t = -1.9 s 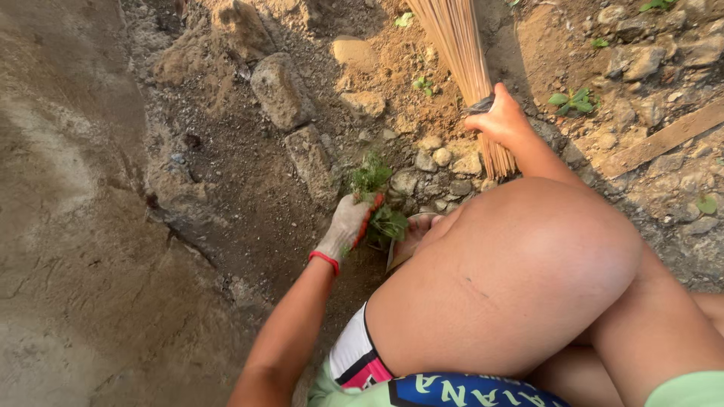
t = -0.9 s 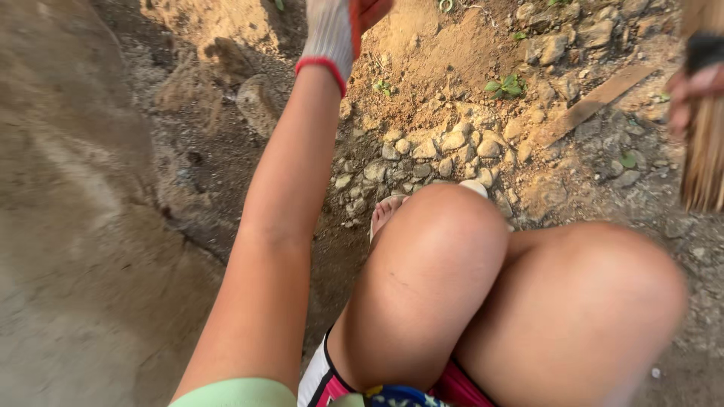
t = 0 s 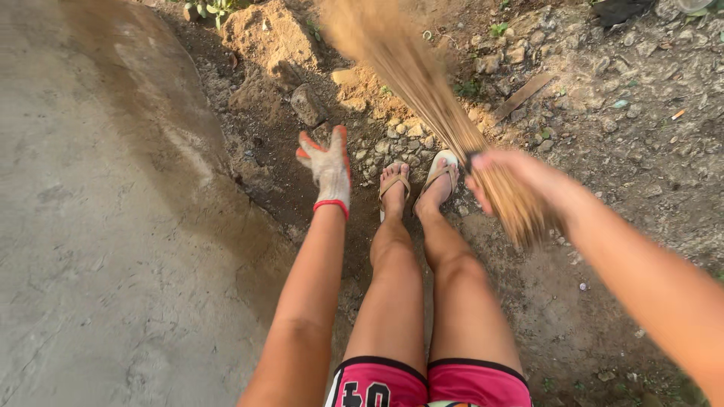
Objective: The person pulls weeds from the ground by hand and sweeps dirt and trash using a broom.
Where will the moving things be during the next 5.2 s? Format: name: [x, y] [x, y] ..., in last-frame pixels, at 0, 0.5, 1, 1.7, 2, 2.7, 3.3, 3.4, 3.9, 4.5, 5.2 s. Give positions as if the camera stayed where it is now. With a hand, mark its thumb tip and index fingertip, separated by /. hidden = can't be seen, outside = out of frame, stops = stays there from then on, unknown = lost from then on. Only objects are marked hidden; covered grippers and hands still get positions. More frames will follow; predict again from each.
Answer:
stick broom with black band: [424, 90] [466, 91] [660, 119] [708, 179] [648, 330] outside outside outside outside outside outside
left hand: [341, 125]/[296, 130] [341, 132]/[301, 134] [370, 139]/[330, 138] [431, 103]/[383, 76] [465, 76]/[418, 34] [476, 117]/[443, 72] [467, 113]/[432, 60] [471, 118]/[437, 65] [652, 113]/[617, 27] outside outside
right hand: [475, 161]/[472, 174] [508, 160]/[496, 165] [670, 248]/[643, 239] [636, 308]/[611, 279] [604, 355]/[579, 339] [627, 302]/[582, 261] [689, 187]/[635, 163] [715, 222]/[651, 192] outside outside outside

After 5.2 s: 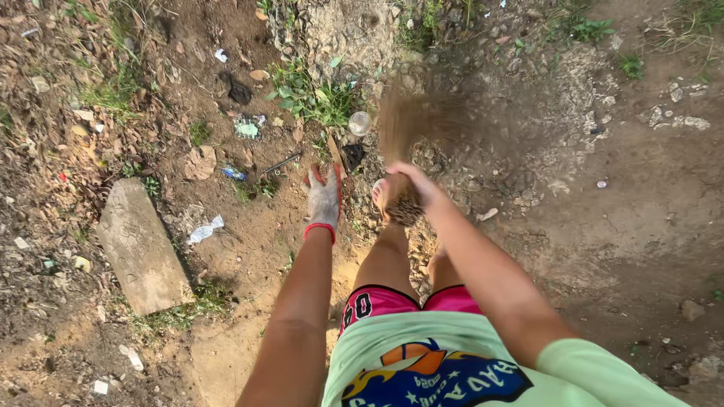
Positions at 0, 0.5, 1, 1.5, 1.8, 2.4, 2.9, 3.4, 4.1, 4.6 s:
stick broom with black band: [402, 141] [401, 147] [287, 111] [481, 111] [360, 71] [597, 97] outside outside outside outside
left hand: [333, 167]/[315, 166] [306, 168]/[286, 171] [296, 172]/[274, 177] [310, 148]/[289, 151] [320, 144]/[300, 144] [331, 123]/[307, 123] [395, 72]/[362, 74] [413, 54]/[381, 56] outside/[344, 4] outside
right hand: [396, 169]/[396, 174] [347, 204]/[376, 181] [340, 190]/[344, 176] [438, 120]/[438, 132] [390, 131]/[387, 134] [553, 95]/[538, 110] [544, 85]/[544, 64] outside/[509, 28] [486, 19]/[476, 38] outside/[444, 12]

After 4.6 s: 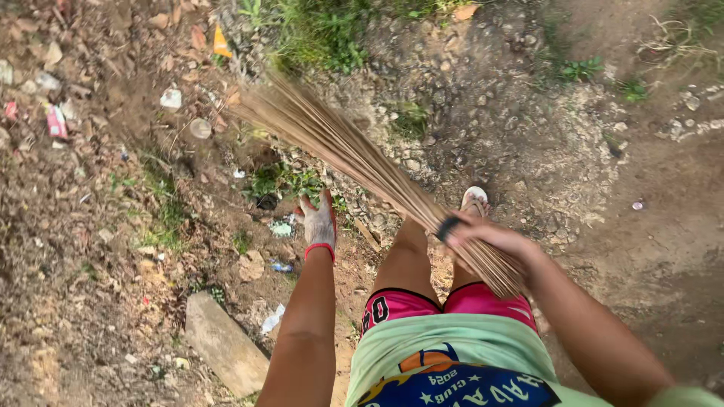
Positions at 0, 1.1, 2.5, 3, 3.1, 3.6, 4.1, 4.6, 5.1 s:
stick broom with black band: [373, 170] [484, 130] outside [662, 43] [653, 51] [645, 65] stops
left hand: [326, 189]/[301, 193] [393, 150]/[365, 142] [583, 55]/[565, 48] [563, 53]/[570, 39] [566, 53]/[575, 38] [559, 69]/[559, 58] [578, 45]/[569, 27] [558, 80]/[559, 50] [549, 63]/[546, 73]
right hand: [453, 239]/[444, 222] [511, 248]/[513, 204] [684, 103]/outside [602, 105]/[611, 100] [596, 106]/[599, 108] [609, 87]/[619, 95] [605, 94]/[628, 93] [612, 94]/[632, 90] [604, 92]/[632, 90]

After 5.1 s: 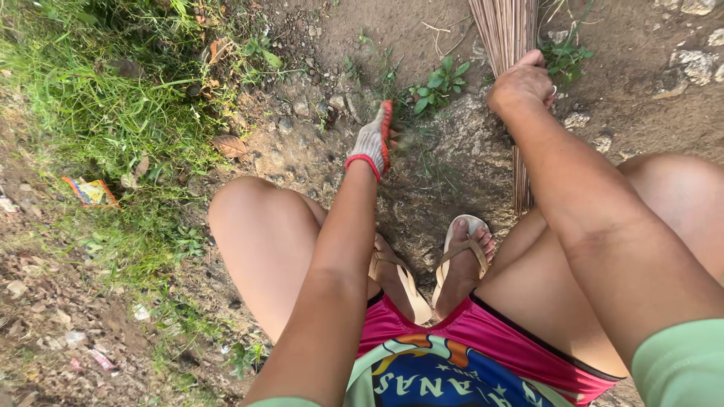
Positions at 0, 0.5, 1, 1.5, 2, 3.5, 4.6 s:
tuft of thin grass: [394, 96] [393, 94] [395, 76] [402, 82] [408, 88] [437, 82] [398, 76]
left hand: [390, 109]/[399, 122] [403, 117]/[387, 126] [404, 73]/[402, 85] [422, 98]/[416, 106] [395, 73]/[396, 81] [447, 106]/[448, 87] [394, 93]/[379, 87]

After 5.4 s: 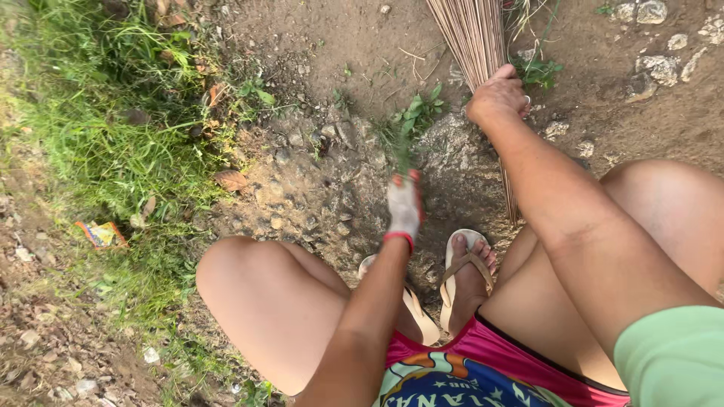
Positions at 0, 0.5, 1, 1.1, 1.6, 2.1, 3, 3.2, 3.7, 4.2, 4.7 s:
stick broom with black band: [481, 62] [481, 62] [491, 67] [502, 69] [476, 70] [674, 18] [587, 48] [590, 48] [591, 19] [520, 59] [173, 157]
tuft of thin grass: [398, 153] [243, 133] [255, 109] [255, 109] [255, 109] [255, 109] [255, 109] [255, 109] [255, 109] hidden hidden
small broad-leaved weed: [420, 112] [420, 112] [417, 110] [416, 109] [406, 148] [388, 48] hidden hidden hidden hidden hidden
left hand: [408, 165]/[408, 170] [251, 133]/[248, 144] [415, 107]/[420, 96] [419, 104]/[423, 104] [412, 146]/[413, 149] [396, 56]/[383, 58] [518, 46]/[505, 73] [497, 74]/[484, 99] [269, 98]/[274, 106] [193, 119]/[210, 122] [94, 223]/[91, 212]
right hand: [475, 108]/[513, 76] [473, 115]/[509, 81] [488, 113]/[534, 64] [493, 112]/[543, 64] [468, 111]/[506, 77] [635, 15]/outside [566, 104]/[614, 77] [568, 101]/[614, 75] [575, 102]/[616, 75] [539, 121]/[549, 68] [229, 374]/[257, 343]

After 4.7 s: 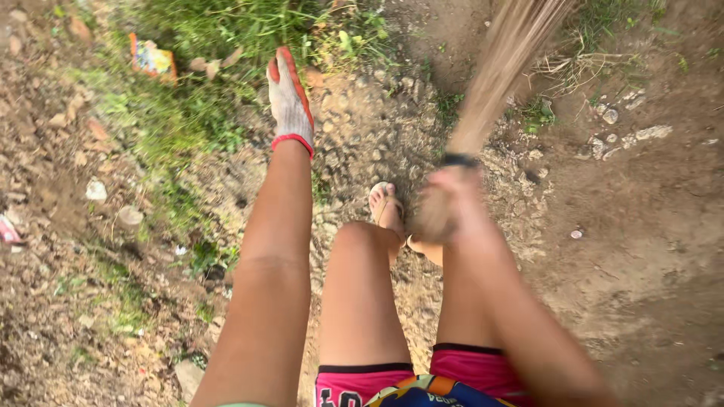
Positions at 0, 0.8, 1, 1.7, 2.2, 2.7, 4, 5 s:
stick broom with black band: [492, 85] [340, 139] [353, 170] [121, 43] outside [23, 88] outside outside
left hand: [279, 61]/[273, 51] [169, 122]/[156, 124] [176, 151]/[180, 143] [130, 164]/[145, 161] [123, 185]/[130, 185] [133, 222]/[154, 217] [175, 259]/[197, 273] [166, 362]/[198, 368]
right hand: [432, 174]/[437, 169] [397, 307]/[400, 250] [313, 261]/[311, 276] [177, 191]/[208, 108] [18, 58]/[72, 66] [112, 197]/[137, 164] [59, 16]/[95, 18] [41, 186]/[56, 176]

